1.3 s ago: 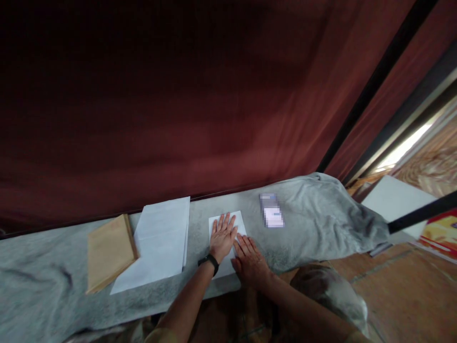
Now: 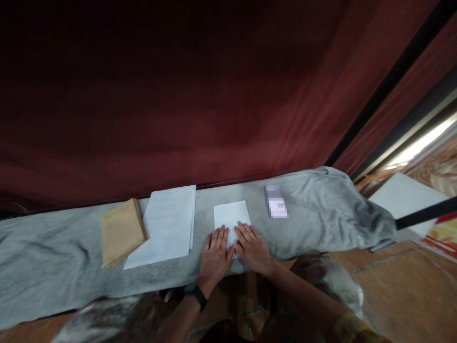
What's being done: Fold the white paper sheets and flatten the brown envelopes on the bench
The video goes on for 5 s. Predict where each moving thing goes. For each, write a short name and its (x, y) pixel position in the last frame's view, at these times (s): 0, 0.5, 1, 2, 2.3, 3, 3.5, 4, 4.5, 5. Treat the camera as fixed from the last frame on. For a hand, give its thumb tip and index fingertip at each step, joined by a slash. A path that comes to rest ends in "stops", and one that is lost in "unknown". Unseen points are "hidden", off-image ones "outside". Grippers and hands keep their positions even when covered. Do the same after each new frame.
left hand: (231, 247)/(230, 230) (234, 249)/(229, 231) (237, 245)/(233, 229) (232, 246)/(231, 229) (231, 246)/(226, 230) (237, 243)/(234, 229) (237, 256)/(233, 238) (229, 257)/(236, 243) (231, 240)/(234, 227) (233, 223)/(232, 211)
right hand: (236, 245)/(236, 229) (244, 240)/(245, 224) (242, 239)/(238, 227) (236, 241)/(234, 228) (246, 238)/(243, 226) (245, 236)/(242, 225) (246, 235)/(241, 225) (242, 234)/(239, 224) (233, 242)/(232, 227) (231, 244)/(232, 227)

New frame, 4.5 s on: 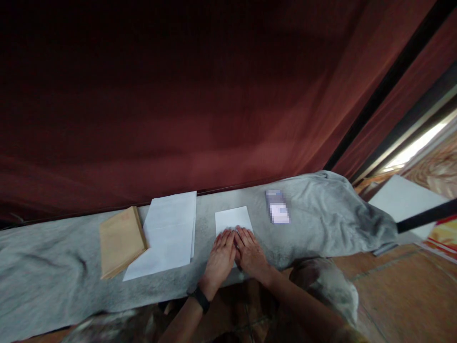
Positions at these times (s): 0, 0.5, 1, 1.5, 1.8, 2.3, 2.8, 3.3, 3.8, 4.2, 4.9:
left hand: (233, 247)/(236, 235) (234, 230)/(234, 217) (235, 229)/(233, 216) (242, 228)/(243, 217) (241, 227)/(241, 215) (236, 254)/(240, 237) (239, 253)/(238, 238) (239, 253)/(238, 234) (239, 252)/(236, 235) (241, 239)/(239, 223) (240, 233)/(238, 220)
right hand: (235, 250)/(234, 234) (233, 252)/(234, 234) (239, 252)/(238, 237) (239, 253)/(241, 237) (245, 246)/(241, 234) (246, 237)/(241, 235) (233, 238)/(228, 229) (237, 227)/(236, 214) (241, 231)/(238, 216) (245, 230)/(238, 217) (251, 229)/(241, 217)

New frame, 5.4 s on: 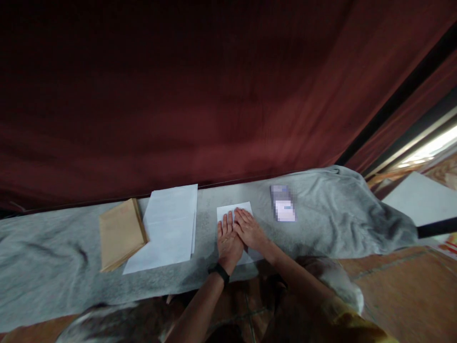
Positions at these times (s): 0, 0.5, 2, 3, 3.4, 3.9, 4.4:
left hand: (237, 232)/(237, 217) (229, 230)/(228, 215) (240, 242)/(238, 226) (235, 251)/(232, 232) (237, 251)/(229, 233) (238, 251)/(231, 234) (246, 258)/(238, 235)
right hand: (236, 224)/(233, 212) (238, 223)/(238, 210) (240, 223)/(237, 212) (237, 241)/(233, 225) (248, 245)/(247, 228) (250, 245)/(250, 228) (248, 247)/(243, 232)

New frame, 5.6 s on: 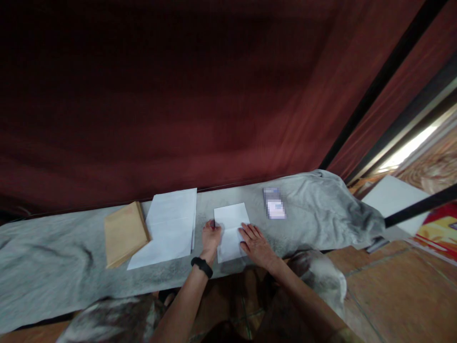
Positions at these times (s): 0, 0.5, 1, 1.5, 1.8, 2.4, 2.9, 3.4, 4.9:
left hand: (219, 228)/(220, 223) (218, 228)/(221, 227) (218, 229)/(219, 227) (235, 236)/(237, 227) (238, 246)/(236, 231) (221, 258)/(230, 244) (218, 245)/(224, 236) (212, 256)/(227, 245) (218, 236)/(220, 234)
right hand: (243, 244)/(239, 231) (240, 248)/(239, 232) (244, 253)/(239, 235) (247, 251)/(238, 236) (247, 251)/(238, 235) (252, 247)/(240, 237) (247, 236)/(240, 231) (255, 243)/(242, 240) (248, 233)/(244, 234)

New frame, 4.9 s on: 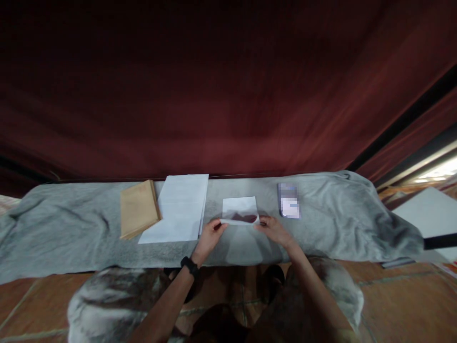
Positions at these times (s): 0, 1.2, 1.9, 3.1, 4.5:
folded white paper sheet: (240, 214) (237, 208) (241, 227) stops
left hand: (226, 226)/(228, 224) (223, 208)/(222, 207) (215, 232)/(217, 225) (236, 230)/(229, 215) (222, 227)/(220, 221)
right hand: (257, 227)/(252, 228) (261, 211)/(259, 207) (257, 212)/(255, 204) (251, 234)/(259, 218) (241, 252)/(243, 233)

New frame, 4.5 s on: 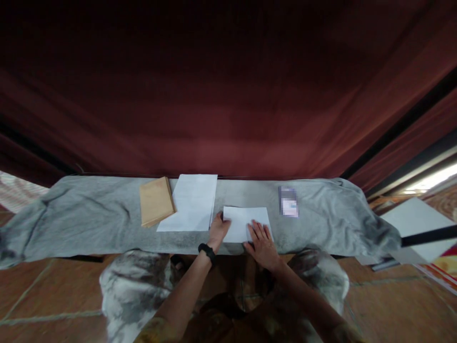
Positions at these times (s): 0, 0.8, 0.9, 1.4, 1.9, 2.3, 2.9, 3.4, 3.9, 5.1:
folded white paper sheet: (246, 224) (244, 213) (247, 213) (247, 213) (245, 214) (245, 214) (246, 214) (247, 213) (245, 213) (243, 212)
left hand: (230, 221)/(228, 215) (219, 226)/(217, 220) (222, 222)/(218, 214) (234, 220)/(237, 208) (250, 234)/(252, 219) (251, 234)/(252, 219) (239, 223)/(237, 210) (246, 217)/(243, 205) (242, 216)/(238, 203) (233, 211)/(233, 209)
right hand: (246, 243)/(248, 226) (258, 226)/(253, 225) (260, 224)/(258, 224) (262, 221)/(262, 213) (250, 225)/(250, 215) (249, 226)/(252, 213) (255, 223)/(258, 211) (255, 223)/(257, 211) (250, 220)/(251, 209) (253, 221)/(256, 209)

